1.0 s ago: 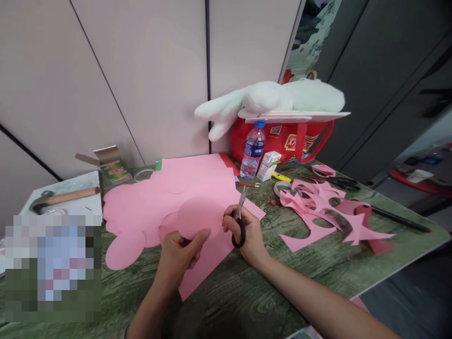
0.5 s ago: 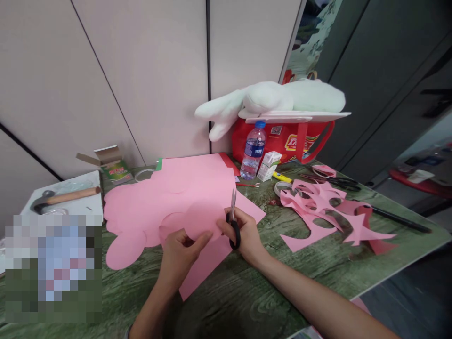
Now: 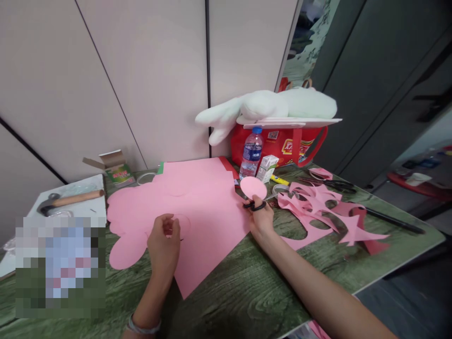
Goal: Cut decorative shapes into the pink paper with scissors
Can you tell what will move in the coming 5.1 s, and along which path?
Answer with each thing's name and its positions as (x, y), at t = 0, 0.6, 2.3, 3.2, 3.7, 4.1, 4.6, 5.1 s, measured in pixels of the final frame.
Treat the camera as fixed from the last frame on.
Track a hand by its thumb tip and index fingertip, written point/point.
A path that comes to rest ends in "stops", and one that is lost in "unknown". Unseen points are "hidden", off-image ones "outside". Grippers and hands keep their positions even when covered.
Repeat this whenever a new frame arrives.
black-handled scissors: (253, 204) (238, 206) (248, 197) (301, 117) (262, 152) (218, 258) (215, 237) (217, 239)
large pink paper sheet: (206, 231) (206, 231) (213, 241) (232, 176) (207, 186) (189, 200) (186, 205) (189, 206)
small pink paper circle: (253, 187) (221, 198) hidden hidden hidden hidden hidden hidden
left hand: (178, 219)/(173, 218) (182, 221)/(176, 220) (198, 226)/(189, 205) (199, 233)/(217, 238) (180, 216)/(182, 210) (175, 217)/(176, 208) (190, 218)/(189, 218) (197, 220)/(191, 216)
right hand: (253, 190)/(255, 200) (227, 203)/(233, 207) (231, 204)/(243, 204) (268, 122)/(278, 117) (250, 153)/(257, 146) (203, 275)/(208, 269) (197, 249)/(203, 242) (203, 246)/(206, 248)

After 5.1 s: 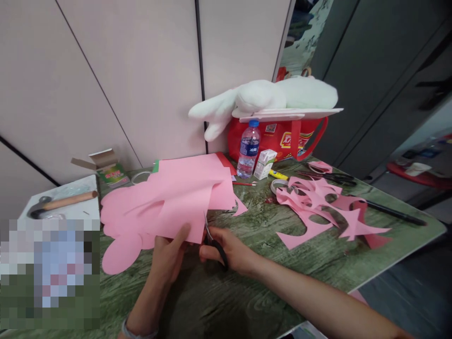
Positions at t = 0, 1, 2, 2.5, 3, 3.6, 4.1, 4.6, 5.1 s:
large pink paper sheet: (182, 207) (182, 216) (182, 217) (182, 217) (183, 217) (183, 218) stops
left hand: (192, 222)/(186, 217) (199, 230)/(190, 222) (199, 232)/(193, 228) (199, 233)/(195, 235) unknown
right hand: (197, 250)/(202, 250) (197, 256)/(201, 238) (198, 256)/(203, 244) (196, 257)/(204, 246) (197, 254)/(205, 247) (197, 254)/(205, 247) (197, 252)/(205, 249) (200, 253)/(204, 238) (199, 254)/(204, 241)

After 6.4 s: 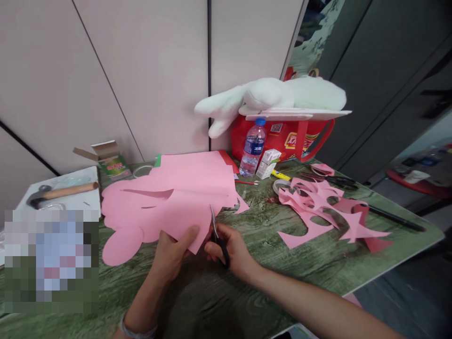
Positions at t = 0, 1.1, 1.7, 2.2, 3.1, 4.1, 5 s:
black-handled scissors: (218, 239) (215, 242) (217, 241) (217, 243) (216, 243) (222, 241) (209, 242)
large pink paper sheet: (188, 213) (186, 210) (188, 211) (188, 210) (187, 211) (195, 207) (187, 198)
left hand: (200, 227)/(188, 226) (191, 220)/(184, 215) (193, 224)/(185, 214) (192, 224)/(185, 216) (190, 225)/(184, 217) (203, 234)/(206, 228) (187, 212)/(184, 212)
right hand: (201, 245)/(208, 243) (198, 251)/(206, 247) (199, 255)/(206, 242) (198, 257)/(205, 243) (197, 256)/(205, 246) (199, 248)/(212, 241) (190, 243)/(194, 250)

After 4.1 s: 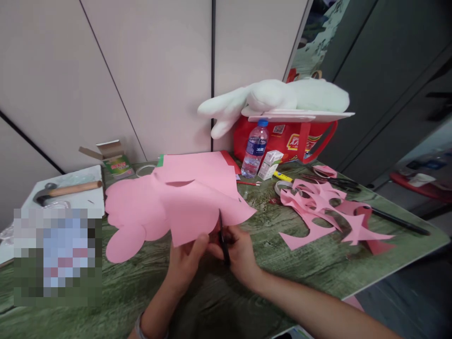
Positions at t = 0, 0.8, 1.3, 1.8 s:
black-handled scissors: (224, 240) (211, 241) (195, 226) (198, 224)
large pink paper sheet: (198, 206) (190, 197) (184, 203) (186, 207)
left hand: (206, 233)/(208, 227) (190, 210)/(187, 211) (180, 218)/(182, 221) (180, 232)/(177, 227)
right hand: (201, 246)/(214, 240) (193, 241)/(196, 248) (179, 233)/(183, 238) (186, 229)/(188, 236)

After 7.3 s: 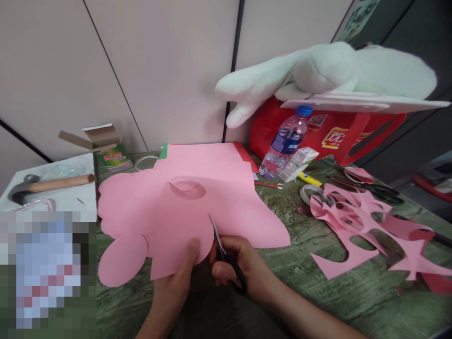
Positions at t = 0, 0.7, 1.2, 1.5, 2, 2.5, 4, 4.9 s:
large pink paper sheet: (206, 218) (210, 217) (210, 217) (212, 217) (213, 218) (214, 219) (219, 218) (221, 216)
left hand: (192, 236)/(184, 235) (196, 237)/(184, 231) (193, 239)/(181, 230) (192, 240)/(178, 230) (190, 238)/(182, 236) (189, 237)/(185, 231) (200, 243)/(190, 278) (201, 241)/(197, 279)
right hand: (203, 274)/(213, 269) (211, 274)/(215, 264) (210, 281)/(217, 264) (211, 283)/(218, 265) (209, 281)/(216, 265) (205, 277)/(215, 267) (205, 280)/(212, 263) (210, 275)/(212, 265)

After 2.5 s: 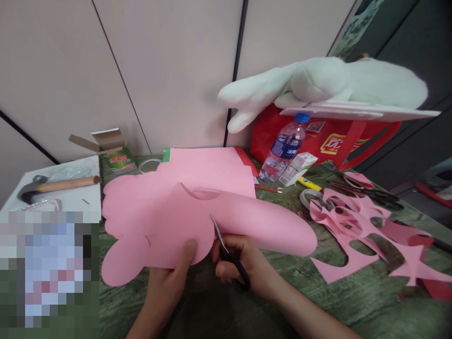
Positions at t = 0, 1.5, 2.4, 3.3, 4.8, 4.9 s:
black-handled scissors: (227, 255) (224, 255) (226, 255) (226, 254) (244, 289) hidden
large pink paper sheet: (215, 220) (220, 219) (223, 218) (223, 218) (214, 214) (201, 236)
left hand: (191, 237)/(187, 232) (202, 243)/(192, 277) (203, 241)/(198, 278) (200, 239)/(194, 276) (199, 257)/(191, 323) (209, 285)/outside
right hand: (207, 275)/(216, 267) (206, 277)/(213, 263) (212, 273)/(213, 265) (206, 274)/(215, 267) outside/(204, 302) unknown

